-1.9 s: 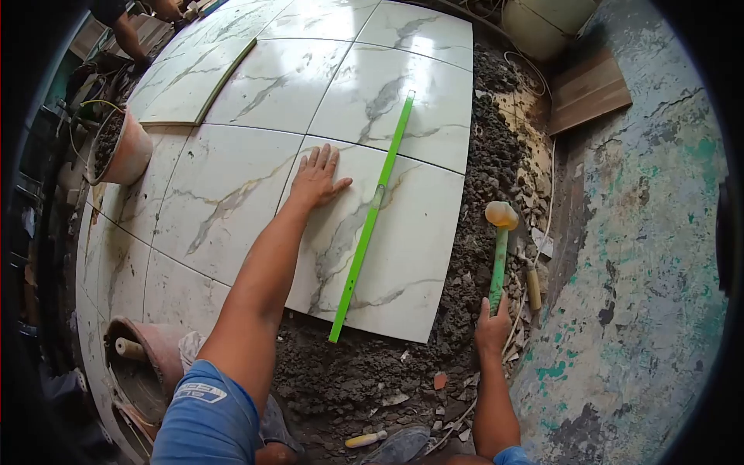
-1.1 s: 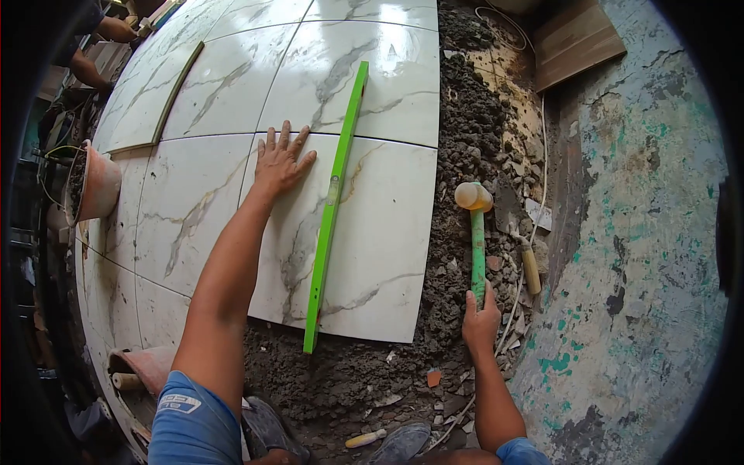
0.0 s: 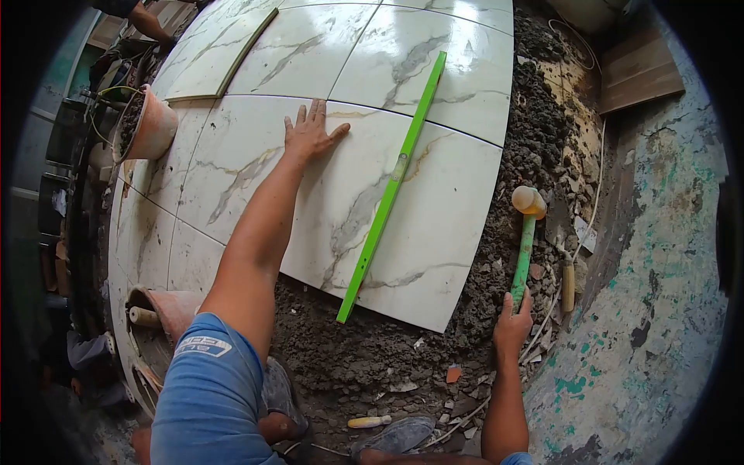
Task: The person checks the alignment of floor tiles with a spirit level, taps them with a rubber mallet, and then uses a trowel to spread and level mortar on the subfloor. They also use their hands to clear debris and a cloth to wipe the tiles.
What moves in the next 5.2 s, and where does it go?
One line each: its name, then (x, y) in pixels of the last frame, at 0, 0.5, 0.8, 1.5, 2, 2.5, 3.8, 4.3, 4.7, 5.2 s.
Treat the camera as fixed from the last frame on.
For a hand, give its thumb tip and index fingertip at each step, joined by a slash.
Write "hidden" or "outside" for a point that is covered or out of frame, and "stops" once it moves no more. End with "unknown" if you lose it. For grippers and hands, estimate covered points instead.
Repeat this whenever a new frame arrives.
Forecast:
rubber mallet with green handle: (525, 241) (526, 241) (525, 242) (523, 238) (523, 240) (522, 247) (520, 263) stops
crumpled white rag: (219, 327) (219, 327) (219, 327) (219, 327) (219, 327) (219, 327) (224, 334) (219, 381) (229, 400) (225, 402)
putty knife with yellow handle: (373, 421) (373, 421) (373, 421) (373, 421) (373, 421) (373, 421) (361, 418) (426, 417) (431, 416) (424, 420)
left hand: (347, 129)/(318, 101) (303, 271)/(272, 236) (297, 290)/(265, 261) (300, 286)/(277, 262) (294, 283)/(274, 264) (290, 290)/(265, 265) (231, 348)/(237, 341) (231, 398)/(232, 394) (231, 403)/(229, 395) (235, 378)/(230, 368)
right hand: (509, 294)/(525, 286) (510, 293)/(526, 286) (509, 293)/(526, 285) (509, 290)/(525, 282) (509, 290)/(524, 284) (509, 300)/(527, 292) (340, 421)/(368, 417) (407, 437)/(420, 436) (414, 440)/(434, 435) (411, 450)/(424, 449)

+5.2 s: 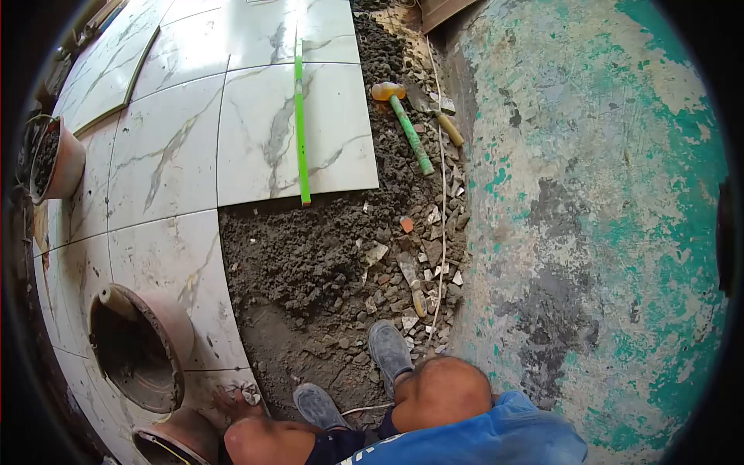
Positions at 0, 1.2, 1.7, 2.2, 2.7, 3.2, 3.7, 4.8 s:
crumpled white rag: (238, 393) hidden hidden (229, 393) (225, 401) stops
pointed trowel with wooden handle: (436, 113) (436, 113) (436, 113) (436, 113) (436, 113) (436, 113) (436, 113) (405, 174)
long white cable: (444, 221) (444, 221) (394, 250) (398, 243) stops
left hand: (231, 359)/(221, 346) (206, 363)/(211, 348) (205, 398)/(204, 384) (231, 400)/(225, 388) (263, 425)/(247, 408) (265, 452)/(249, 440) (265, 457)/(247, 446) outside
right hand: (426, 332)/(435, 328) (430, 376)/(439, 361) (455, 283)/(457, 277) (399, 240)/(409, 228) (369, 217)/(372, 209) (396, 206)/(395, 199) (445, 163)/(451, 162) (401, 232)/(402, 219)

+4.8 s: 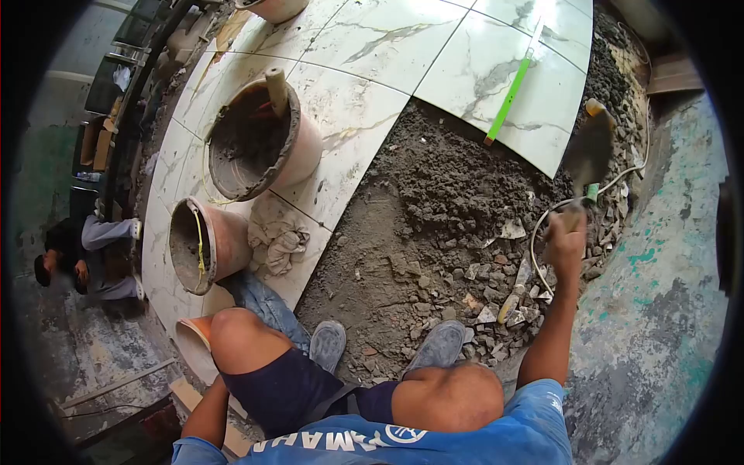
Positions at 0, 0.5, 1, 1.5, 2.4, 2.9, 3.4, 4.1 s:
pointed trowel with wooden handle: (585, 169) (430, 156) (453, 157) (417, 180) (407, 126) (353, 220) (405, 135) (344, 248)
blue-grey cloth: (267, 305) (254, 304) (225, 307) (240, 293) (244, 292) stops
left hand: (264, 343)/(246, 327) (278, 324)/(259, 310) (215, 324)/(208, 318) (237, 296)/(218, 293) (244, 289)/(222, 291) stops
right hand: (552, 215)/(559, 208) (430, 177)/(448, 173) (450, 184)/(463, 168) (435, 211)/(439, 206) (410, 158)/(420, 154) (367, 253)/(380, 238) (410, 177)/(419, 168) (350, 284)/(364, 273)

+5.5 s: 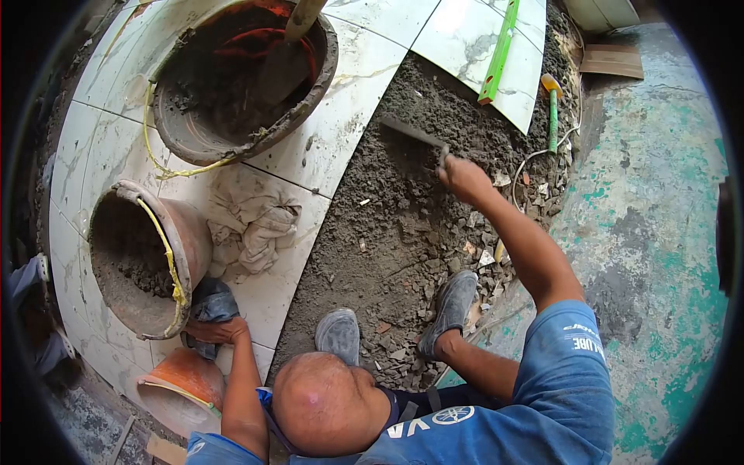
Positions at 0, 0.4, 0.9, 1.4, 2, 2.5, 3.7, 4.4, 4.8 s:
putty knife with yellow handle: (500, 249) (500, 249) (500, 249) (500, 249) (500, 249) (500, 249) (500, 249) (500, 226) (564, 188)
pointed trowel with wooden handle: (423, 139) (401, 173) (386, 195) (396, 232) (496, 212) (541, 155) (511, 169) (512, 218) (593, 203)
left hand: (212, 306)/(185, 317) (211, 308)/(184, 317) (328, 270)/(324, 242) (365, 258)/(348, 224) (380, 241)/(368, 202) (363, 253)/(384, 214) (332, 326)/(357, 268) (369, 337)/(391, 276) (339, 340)/(354, 279)
right hand: (440, 172)/(452, 168) (419, 207)/(432, 204) (413, 222)/(422, 217) (422, 254)/(431, 250) (503, 243)/(511, 242) (537, 185)/(543, 186) (519, 198)/(523, 196) (497, 253)/(508, 249) (565, 218)/(572, 222)

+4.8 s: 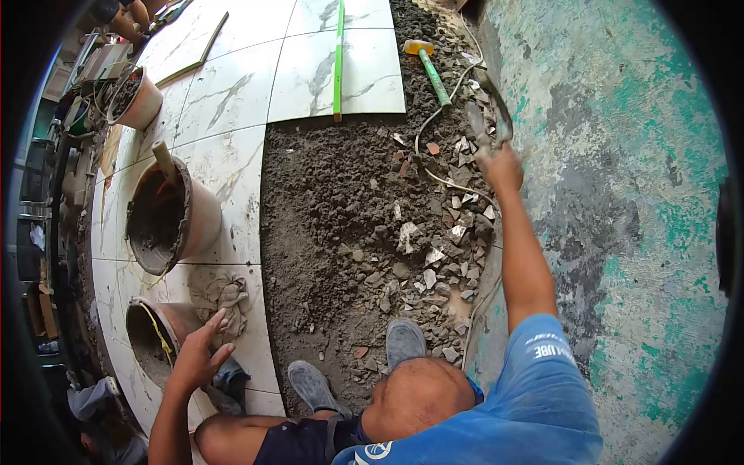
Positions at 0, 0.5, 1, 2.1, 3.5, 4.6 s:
putty knife with yellow handle: (479, 128) (481, 94) stops
pointed trowel with wooden handle: (500, 119) (392, 199) (405, 218) (369, 272) (431, 207) (451, 163)
left hand: (232, 352)/(222, 308) (211, 375)/(196, 338) (226, 357)/(215, 320) (332, 302)/(318, 284) (325, 282)/(300, 267) unknown
right hand: (477, 158)/(495, 155) (424, 208)/(429, 208) (432, 209)/(434, 207) (398, 270)/(403, 266) (422, 239)/(432, 247) (470, 191)/(475, 187)

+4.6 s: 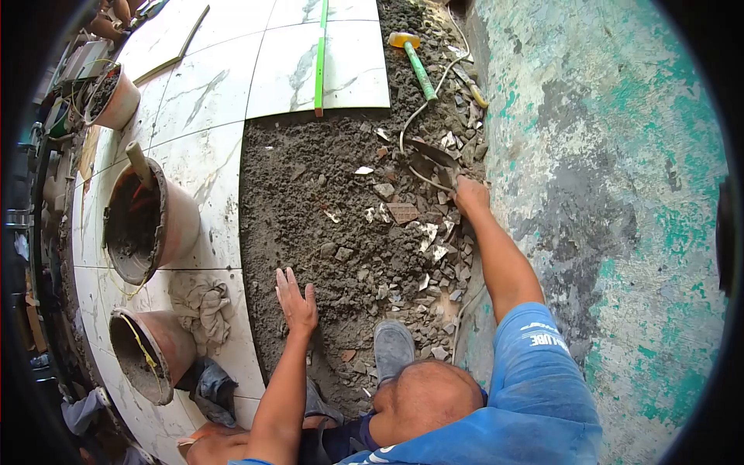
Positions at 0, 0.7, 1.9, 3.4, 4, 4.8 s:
pointed trowel with wooden handle: (437, 159) (513, 120) (484, 167) (376, 169) (395, 141) (286, 203)
long white cable: (402, 142) (441, 125) (434, 174) (393, 141) stops
right hand: (458, 188)/(462, 183) (494, 156)/(504, 158) (481, 198)/(493, 197) (395, 183)/(406, 181) (401, 161)/(414, 160) (306, 214)/(322, 208)

